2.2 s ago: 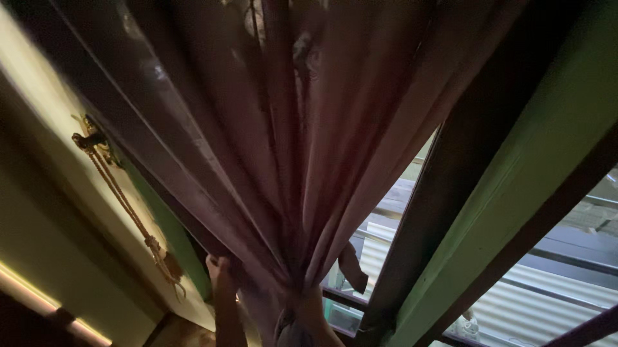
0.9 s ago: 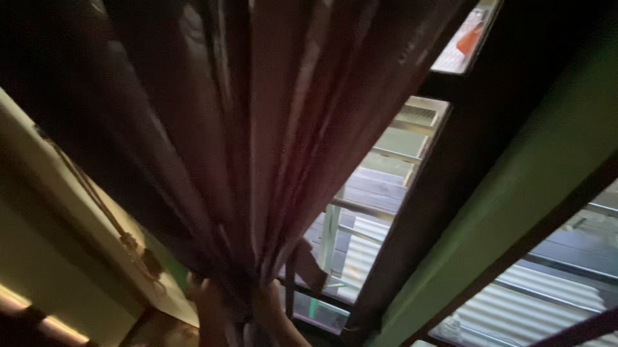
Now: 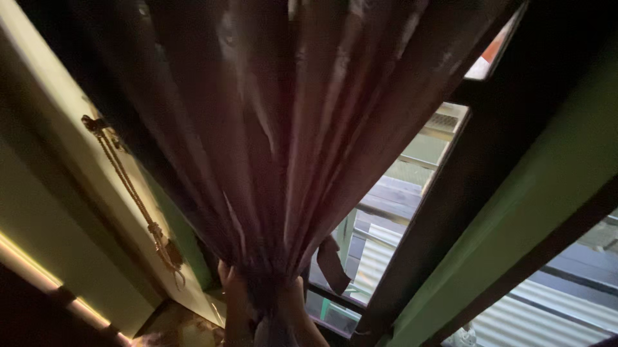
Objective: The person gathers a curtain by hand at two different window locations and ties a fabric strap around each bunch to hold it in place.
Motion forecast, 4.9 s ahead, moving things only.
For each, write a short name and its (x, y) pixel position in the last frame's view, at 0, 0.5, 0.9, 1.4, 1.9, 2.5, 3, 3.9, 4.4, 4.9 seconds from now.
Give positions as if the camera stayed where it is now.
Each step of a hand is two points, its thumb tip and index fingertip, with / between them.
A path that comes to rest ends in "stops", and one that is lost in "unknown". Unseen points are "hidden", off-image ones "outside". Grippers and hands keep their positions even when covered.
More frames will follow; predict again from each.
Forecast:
mauve patterned curtain: (270, 145) (276, 134) (285, 127) (289, 127) (291, 124) (282, 118) (278, 110) stops
mauve fabric tie strap: (331, 264) (344, 251) (340, 254) (336, 258) (336, 251) (324, 229) (315, 227) (322, 227) (319, 215) (308, 228)
left hand: (239, 256)/(240, 245) (254, 253)/(260, 246) (267, 248)/(269, 241) (273, 255)/(270, 243) (281, 253)/(278, 241) (291, 244)/(294, 239) (290, 266)/(280, 248) (310, 217)/(299, 210) (309, 215)/(307, 206) (285, 219)/(285, 220)
right hand: (275, 270)/(270, 270) (278, 269)/(282, 256) (291, 266)/(287, 254) (283, 266)/(280, 262) (278, 267)/(280, 259) (293, 265)/(300, 233) (270, 228)/(284, 212) (267, 234)/(278, 220) (263, 235)/(273, 222) (262, 231)/(271, 219)

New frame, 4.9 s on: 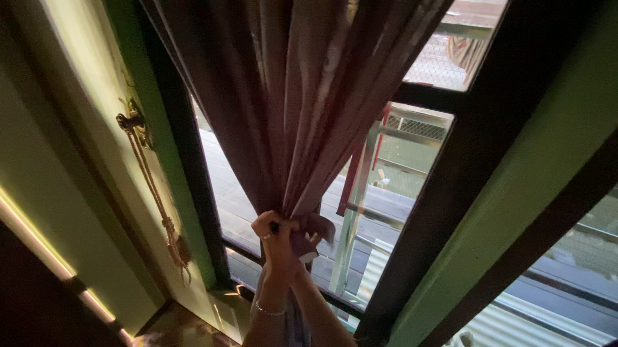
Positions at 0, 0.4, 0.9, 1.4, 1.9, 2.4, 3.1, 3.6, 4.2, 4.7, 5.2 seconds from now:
mauve fabric tie strap: (317, 231) (307, 230) (293, 228) (323, 223) (321, 222) (275, 223) (287, 226) (285, 227) (284, 221) (288, 213) (286, 218)
left hand: (294, 222)/(295, 222) (297, 235)/(293, 227) (276, 240)/(277, 236) (315, 255)/(303, 241) (301, 241)/(294, 236) (247, 218)/(247, 215) (269, 205)/(272, 189) (271, 208)/(276, 193) (268, 207)/(279, 199) (268, 203)/(267, 200) (274, 200)/(273, 197)
right hand: (271, 233)/(281, 223) (273, 234)/(283, 225) (264, 228)/(278, 215) (273, 235)/(285, 224) (274, 236)/(284, 228) (272, 238)/(273, 225) (272, 256)/(277, 230) (279, 267)/(298, 231) (306, 198)/(301, 189) (290, 180)/(282, 182) (284, 189)/(278, 184)

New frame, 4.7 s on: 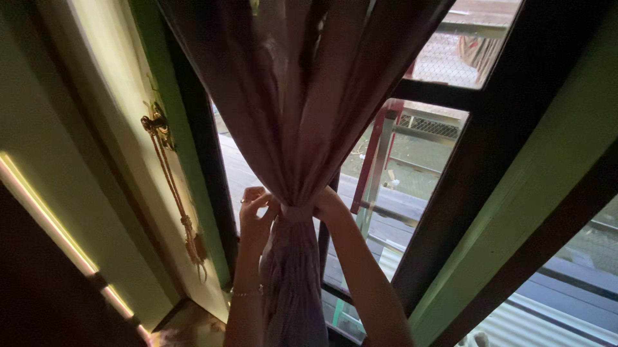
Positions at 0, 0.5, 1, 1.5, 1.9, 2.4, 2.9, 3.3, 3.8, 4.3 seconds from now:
mauve patterned curtain: (297, 125) (298, 123) (308, 109) (302, 109) (299, 102) (294, 110) (294, 117) (289, 124) (292, 122) (297, 112)
mauve fabric tie strap: (296, 212) (295, 217) (295, 223) (289, 222) (285, 218) (282, 222) (270, 201) (259, 203) (259, 206) (265, 202)
left hand: (277, 201)/(276, 199) (282, 198)/(281, 196) (272, 206)/(271, 205) (269, 214)/(269, 216) (266, 209)/(267, 218) (267, 214)/(265, 210) (271, 202)/(271, 199) (260, 209)/(247, 193) (256, 214)/(251, 204) (267, 214)/(259, 205)
right hand: (300, 180)/(292, 182) (293, 188)/(288, 183) (313, 225)/(301, 214) (301, 233)/(310, 211) (286, 240)/(301, 219) (280, 259)/(323, 217) (284, 206)/(276, 196) (270, 202)/(272, 198) (266, 208)/(271, 205) (266, 218)/(264, 211)

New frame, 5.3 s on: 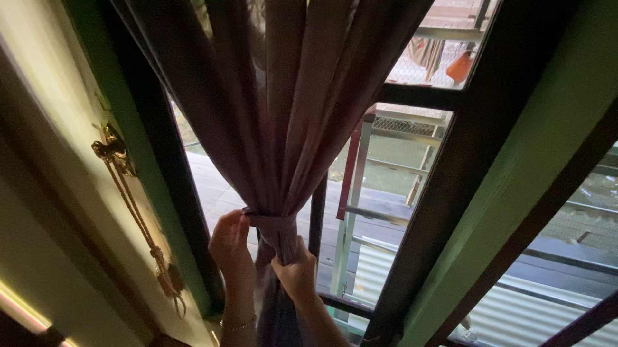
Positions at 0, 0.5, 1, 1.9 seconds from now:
mauve patterned curtain: (273, 130) (287, 145) (283, 152) (289, 150)
mauve fabric tie strap: (271, 224) (285, 217) stops
left hand: (243, 220)/(241, 215) (257, 270)/(261, 255) (262, 284)/(259, 266) (279, 278)/(278, 265)
right hand: (274, 253)/(285, 240) (293, 335)/(296, 294) (302, 286)/(312, 265) (293, 281)/(304, 269)

